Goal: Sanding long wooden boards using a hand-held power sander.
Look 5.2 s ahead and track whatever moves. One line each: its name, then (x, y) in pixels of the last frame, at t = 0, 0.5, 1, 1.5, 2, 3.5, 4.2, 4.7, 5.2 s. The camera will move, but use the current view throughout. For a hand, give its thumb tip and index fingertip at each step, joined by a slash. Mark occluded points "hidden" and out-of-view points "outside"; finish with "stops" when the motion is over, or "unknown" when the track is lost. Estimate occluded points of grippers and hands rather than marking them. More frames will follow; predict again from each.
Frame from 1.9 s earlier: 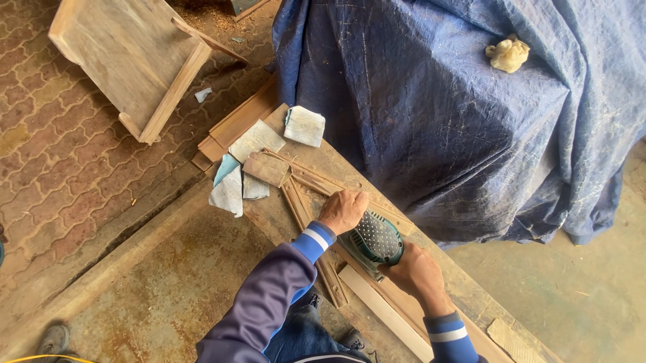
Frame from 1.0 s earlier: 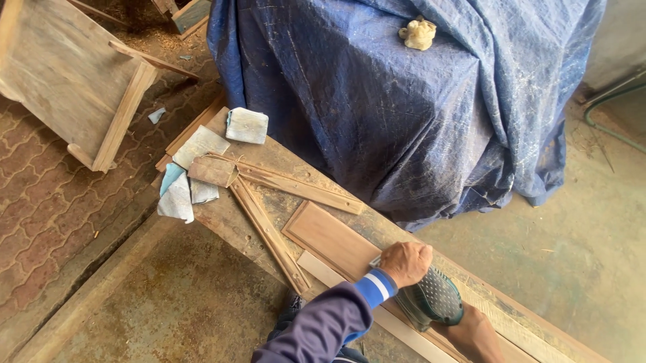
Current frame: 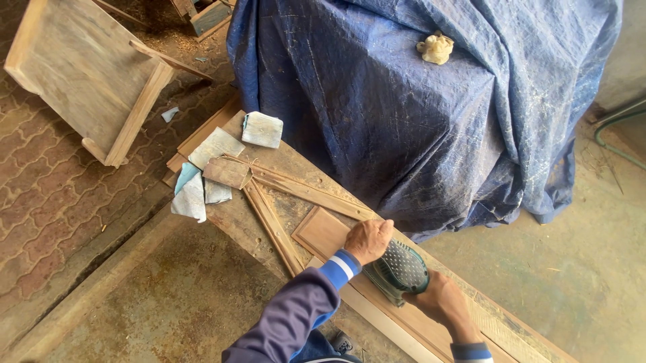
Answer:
teal and black power sander: (399, 270) (345, 230) (369, 258) (471, 335) (471, 348) (387, 283) outside outside outside
left hand: (388, 221)/(383, 236) (329, 186)/(324, 208) (358, 216)/(356, 226) (468, 279)/(455, 296) (472, 293)/(457, 307) (383, 238)/(381, 251) (515, 339)/(501, 352) outside (503, 324)/(491, 339)
right hand: (406, 297)/(416, 284) (355, 253)/(367, 242) (377, 284)/(386, 264) (470, 360)/(481, 350) outside/(482, 361) (405, 319)/(404, 306) outside outside outside

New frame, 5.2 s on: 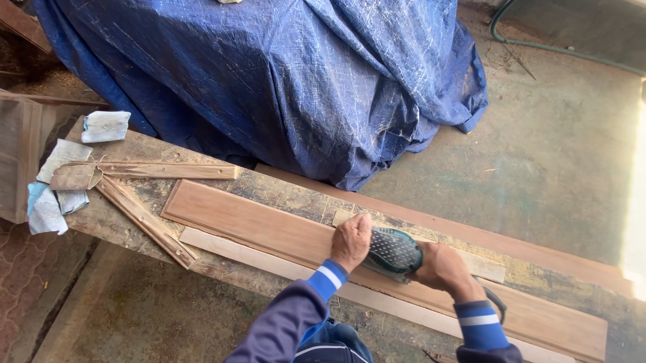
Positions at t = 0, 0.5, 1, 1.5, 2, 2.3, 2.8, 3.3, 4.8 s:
teal and black power sander: (392, 252) (363, 247) (480, 274) (549, 312) (471, 288) (410, 262) (333, 240) (401, 254) (423, 262)
left hand: (364, 215)/(364, 233) (334, 212)/(338, 223) (453, 235)/(450, 253) (534, 281)/(529, 291) (447, 248)/(445, 267) (379, 222)/(382, 239) (300, 201)/(304, 215) (366, 213)/(371, 235) (400, 224)/(394, 236)
right hand: (406, 276)/(413, 259) (381, 267)/(385, 249) (492, 295)/(497, 280) (549, 321)/(548, 294) (482, 306)/(476, 276) (424, 282)/(427, 260) (349, 262)/(356, 243) (415, 274)/(419, 257) (438, 284)/(441, 264)

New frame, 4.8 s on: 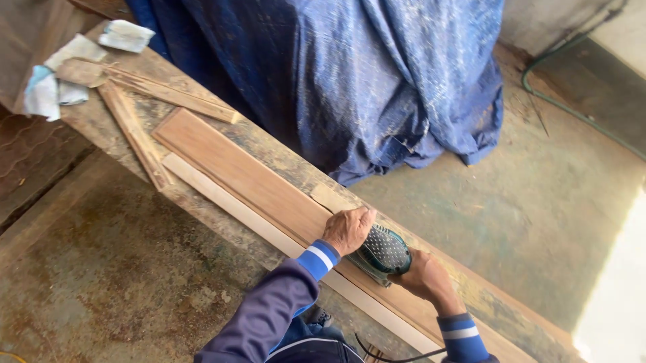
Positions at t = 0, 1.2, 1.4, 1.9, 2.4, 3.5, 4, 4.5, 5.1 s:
teal and black power sander: (383, 252) (443, 291) (407, 263) (341, 215) (285, 183) (170, 120) (237, 168) (338, 225) (344, 238)
left hand: (372, 209)/(364, 220) (437, 248)/(430, 254) (400, 218)/(395, 225) (326, 169)/(327, 180) (264, 138)/(269, 157) (154, 83)/(166, 96) (229, 132)/(236, 140) (333, 175)/(325, 193) (330, 186)/(331, 203)
right hand: (390, 277)/(400, 261) (448, 314)/(459, 300) (414, 286)/(425, 271) (351, 238)/(361, 224) (295, 203)/(310, 193) (183, 139)/(197, 135) (239, 185)/(255, 180) (339, 250)/(357, 247) (344, 264)/(361, 251)

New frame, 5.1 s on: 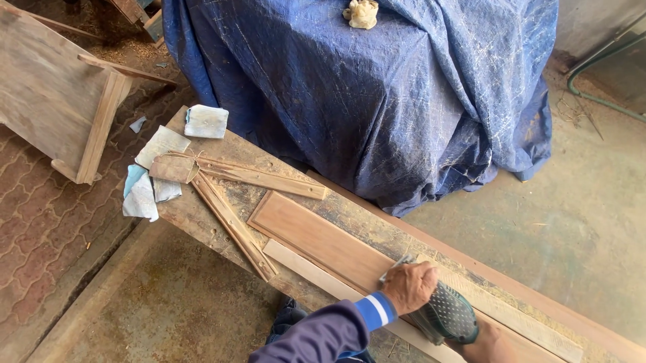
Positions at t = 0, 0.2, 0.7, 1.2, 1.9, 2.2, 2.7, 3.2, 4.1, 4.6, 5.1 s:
teal and black power sander: (446, 315) (410, 295) (310, 238) (276, 223) (379, 275) (377, 277) (297, 228) (343, 263) outside outside (422, 321)
left hand: (433, 267)/(429, 280) (395, 250)/(392, 264) (287, 196)/(297, 207) (254, 184)/(265, 198) (365, 229)/(363, 243) (367, 235)/(360, 245) (286, 188)/(293, 199) (337, 221)/(341, 230) (562, 352)/(547, 356) (485, 319)/(473, 327) (410, 277)/(407, 283)
right hand: (445, 338)/(456, 318) (413, 320)/(424, 304) (319, 262)/(334, 245) (284, 246)/(299, 233) (384, 301)/(399, 290) (380, 302)/(393, 291) (316, 258)/(322, 250) (361, 297)/(363, 287) outside outside (450, 353)/(450, 337)

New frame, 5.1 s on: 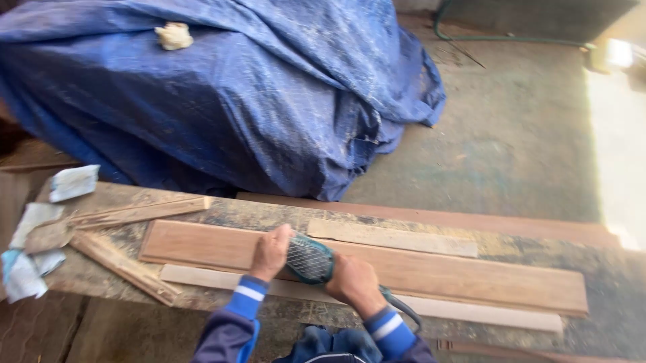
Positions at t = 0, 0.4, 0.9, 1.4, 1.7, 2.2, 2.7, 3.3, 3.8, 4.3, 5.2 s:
teal and black power sander: (308, 259) (320, 261) (453, 274) (579, 285) (613, 280) (593, 292) (526, 283) (571, 284) (624, 269) (564, 263) (522, 263)
left hand: (284, 227)/(291, 234) (294, 228)/(299, 236) (428, 233)/(429, 244) (570, 248)/(555, 255) (607, 243)/(586, 250) (583, 262)/(570, 271) (498, 251)/(493, 263) (557, 256)/(542, 264) (630, 241)/(603, 245) (550, 242)/(538, 243) (487, 230)/(483, 248)
right hand: (335, 275)/(337, 262) (351, 279)/(350, 269) (474, 296)/(471, 276) (590, 305)/(589, 288) (619, 298)/(621, 286) (599, 311)/(589, 289) (548, 301)/(542, 281) (585, 302)/(580, 284) (630, 292)/(629, 279) (577, 279)/(569, 262) (548, 282)/(546, 268)

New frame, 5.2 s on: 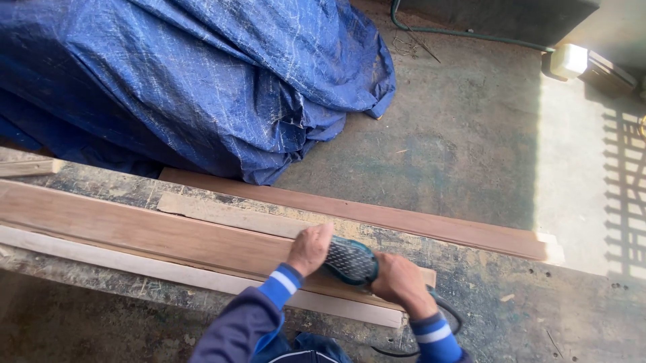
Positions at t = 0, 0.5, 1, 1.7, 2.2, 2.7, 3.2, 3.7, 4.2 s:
teal and black power sander: (350, 261) (458, 293) (362, 267) (193, 238) (258, 253) (410, 278) (420, 288) (282, 271) (180, 256)
left hand: (325, 225)/(322, 243) (436, 247)/(434, 266) (332, 228)/(334, 246) (154, 200)/(169, 212) (222, 215)/(232, 229) (383, 233)/(381, 252) (394, 246)/(392, 259) (259, 233)/(262, 252) (147, 224)/(166, 234)
right hand: (364, 282)/(372, 268) (472, 315)/(475, 292) (375, 288)/(387, 270) (206, 259)/(219, 238) (275, 276)/(284, 255) (425, 302)/(434, 283) (436, 312)/(444, 291) (288, 287)/(303, 270) (209, 271)/(212, 261)

